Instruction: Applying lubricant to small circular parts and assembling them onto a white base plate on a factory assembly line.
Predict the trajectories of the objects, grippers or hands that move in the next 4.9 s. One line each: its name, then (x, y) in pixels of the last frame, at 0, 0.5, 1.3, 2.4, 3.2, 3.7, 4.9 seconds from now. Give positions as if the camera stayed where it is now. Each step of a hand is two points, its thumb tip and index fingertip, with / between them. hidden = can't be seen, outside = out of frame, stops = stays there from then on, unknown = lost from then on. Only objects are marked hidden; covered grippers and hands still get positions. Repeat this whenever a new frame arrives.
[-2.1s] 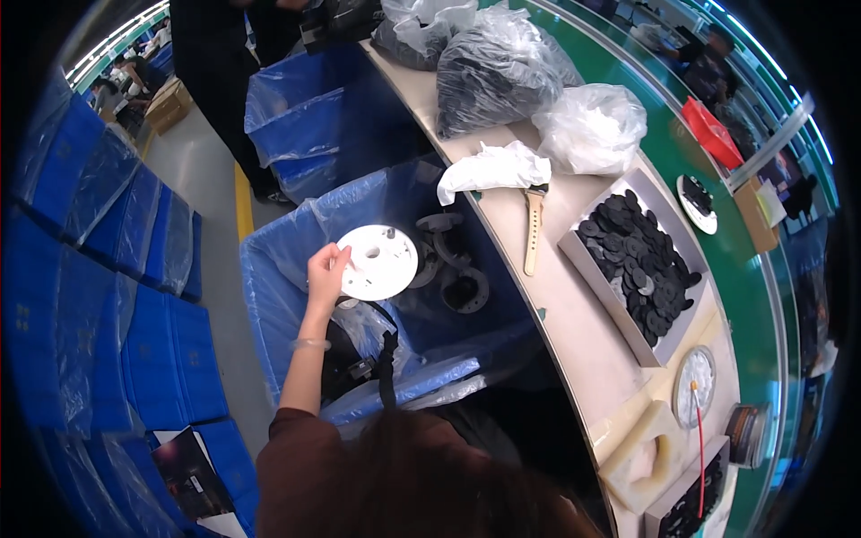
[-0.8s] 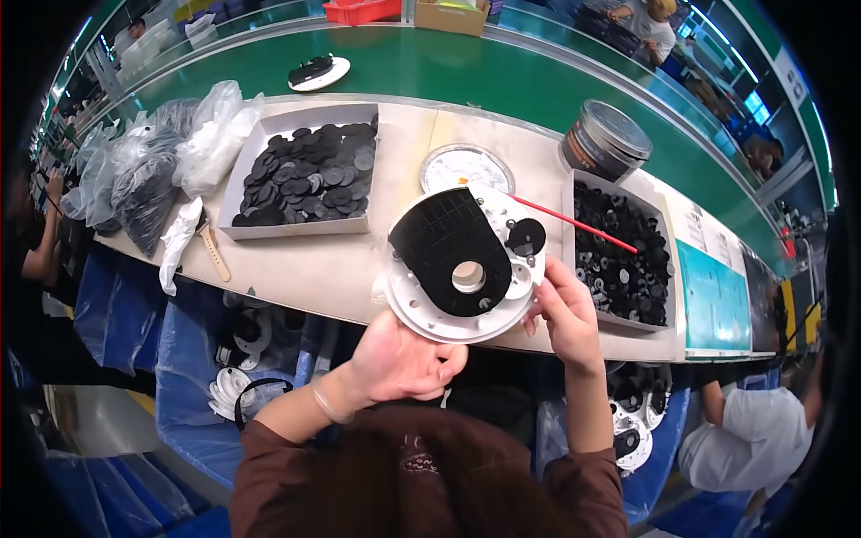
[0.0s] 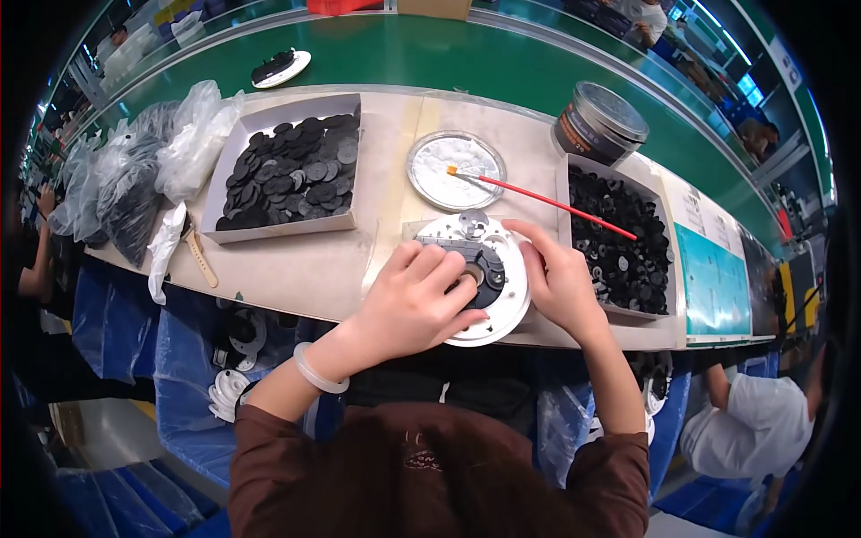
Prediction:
large black gear: hidden hidden (323, 179) (522, 233) (487, 244) stops
small black gear: hidden hidden hidden hidden hidden (637, 261) (505, 262)
left hand: (478, 320)/(471, 284) (494, 313)/(478, 290) (499, 311)/(491, 283) (488, 312)/(475, 267) (484, 315)/(486, 261) (478, 310)/(480, 258) (485, 312)/(472, 268)
right hand: (527, 245)/(512, 229) (523, 247)/(506, 233) (343, 202)/(335, 184) (528, 230)/(528, 257) (635, 211)/(623, 208) (637, 272)/(641, 261) (507, 259)/(507, 279)

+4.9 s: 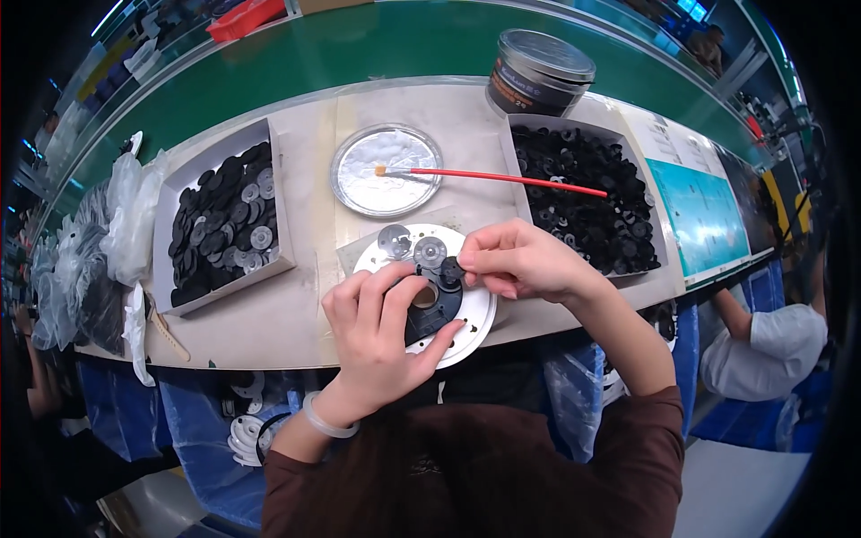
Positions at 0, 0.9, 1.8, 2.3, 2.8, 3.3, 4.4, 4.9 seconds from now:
red-handled brush: (492, 176) (492, 176) (492, 176) (492, 176) (492, 176) (493, 172) (491, 79) (534, 123)
small black gear: hidden hidden (539, 223) (449, 254) (443, 268) hidden hidden hidden
left hand: (450, 322)/(420, 282) (449, 325)/(447, 285) (447, 322)/(441, 287) (453, 323)/(444, 289) (453, 327)/(449, 296) (455, 325)/(444, 292) stops
right hand: (459, 259)/(466, 280) (582, 231)/(590, 238) (547, 221)/(541, 216) (456, 257)/(467, 261) (450, 270)/(479, 271) (571, 207)/(573, 187) (437, 104)/(435, 94) (559, 100)/(548, 112)

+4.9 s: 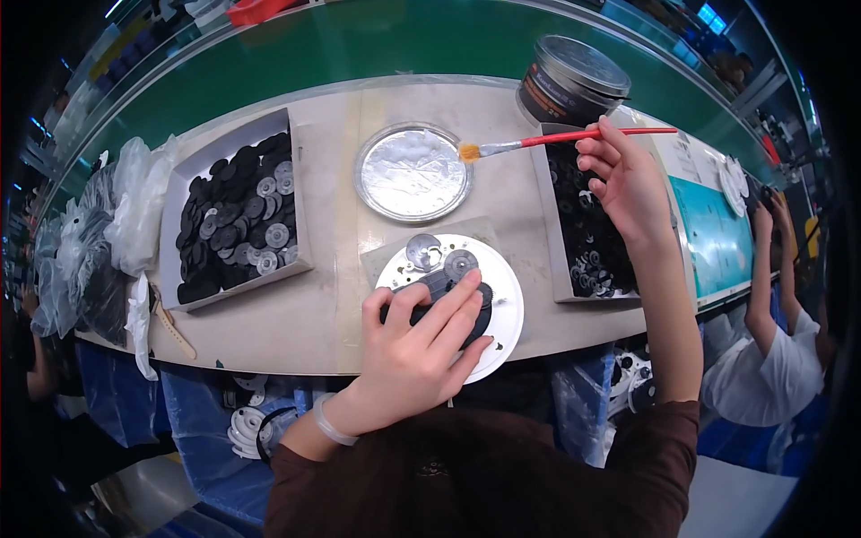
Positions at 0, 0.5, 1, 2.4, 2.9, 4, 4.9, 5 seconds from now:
white round base plate with black housing: (449, 305) (446, 306) (443, 309) (445, 310) (453, 304) (363, 54) (218, 103) (218, 103)
red-handled brush: (568, 136) (651, 250) (630, 252) (628, 260) (565, 189) (542, 200) stops
left hand: (469, 338)/(469, 301) (465, 340)/(461, 306) (464, 342)/(459, 307) (468, 341)/(460, 309) (474, 342)/(456, 319) (358, 57)/(353, 43) (207, 428)/(204, 438) (238, 431)/(230, 443)
right hand: (599, 116)/(586, 127) (672, 243)/(659, 229) (638, 243)/(622, 243) (654, 235)/(636, 243) (578, 183)/(561, 179) (696, 285)/(696, 260) (503, 322)/(502, 332) (487, 332)/(487, 341)

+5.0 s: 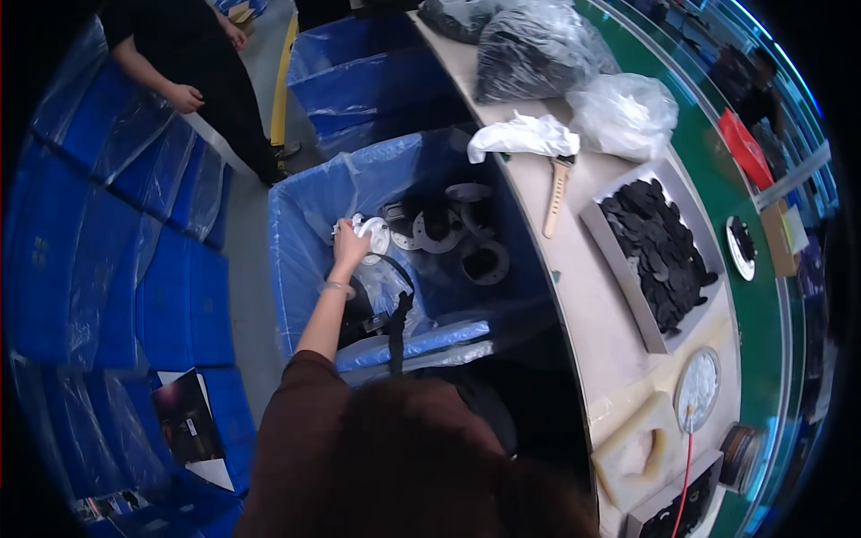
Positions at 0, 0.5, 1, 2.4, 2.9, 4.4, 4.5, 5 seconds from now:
white round base plate with black housing: (366, 238) (358, 237) (367, 242) (635, 477) (636, 457) (633, 458) stops
left hand: (365, 231)/(345, 221) (351, 249)/(341, 237) (365, 248)/(358, 245) (597, 473)/(604, 486) (612, 461)/(642, 472) (618, 492)/(629, 474) stops
right hand: (595, 477)/(584, 479) (559, 449)/(549, 453) (527, 451)/(516, 457) (645, 518)/(643, 485) (634, 481)/(647, 456) (672, 470)/(679, 449) (697, 438)/(704, 418) (647, 313)/(654, 293)

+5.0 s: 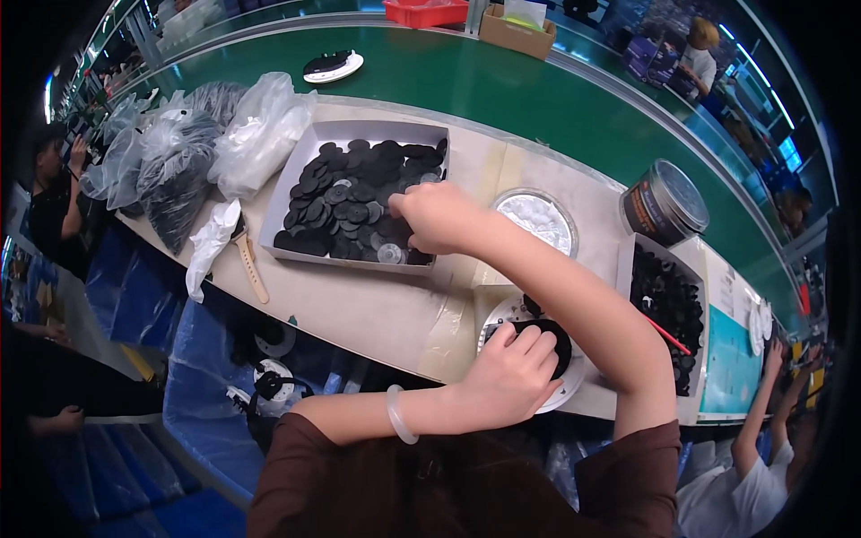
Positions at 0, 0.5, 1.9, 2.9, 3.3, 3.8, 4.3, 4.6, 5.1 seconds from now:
large black gear: (393, 208) (413, 197) (558, 320) stops
small black gear: hidden hidden hidden (697, 306) (574, 340) (567, 346) stops
small black gear: hidden hidden hidden hidden hidden hidden hidden (626, 342) (598, 330)
left hand: (551, 384)/(541, 366) (550, 386)/(543, 364) (536, 380)/(547, 335) (530, 377)/(549, 335) (532, 377)/(548, 339) (535, 378)/(549, 340) (527, 379)/(554, 350) stops
right hand: (418, 238)/(407, 219) (424, 204)/(440, 199) (713, 297)/(694, 307) (690, 307)/(688, 314) (574, 329)/(568, 345) (615, 318)/(616, 339) (637, 359)/(642, 343) (626, 349)/(634, 337) (604, 333)/(601, 329)

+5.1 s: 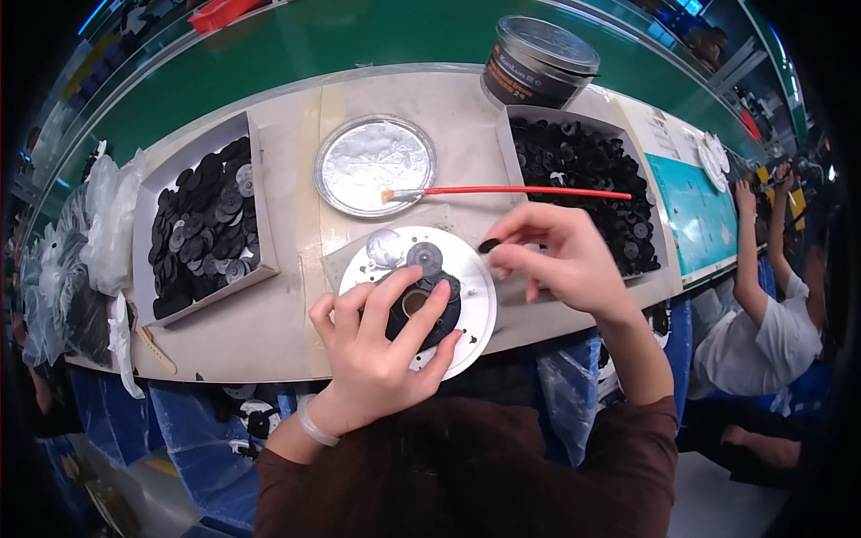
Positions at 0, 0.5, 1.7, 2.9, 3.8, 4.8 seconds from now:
red-handled brush: (507, 190) (507, 190) (507, 190) (495, 102) (623, 269) (602, 297)
small black gear: (488, 246) (444, 272) (436, 275) hidden hidden hidden
left hand: (435, 335)/(440, 295) (447, 336)/(445, 295) (438, 335)/(444, 299) (445, 337)/(441, 292) (440, 338)/(432, 297) (441, 338)/(426, 310)
right hand: (498, 247)/(494, 243) (459, 271)/(470, 273) (447, 269)/(480, 263) (447, 104)/(452, 112) (660, 257)/(644, 253) (613, 306)/(601, 277)

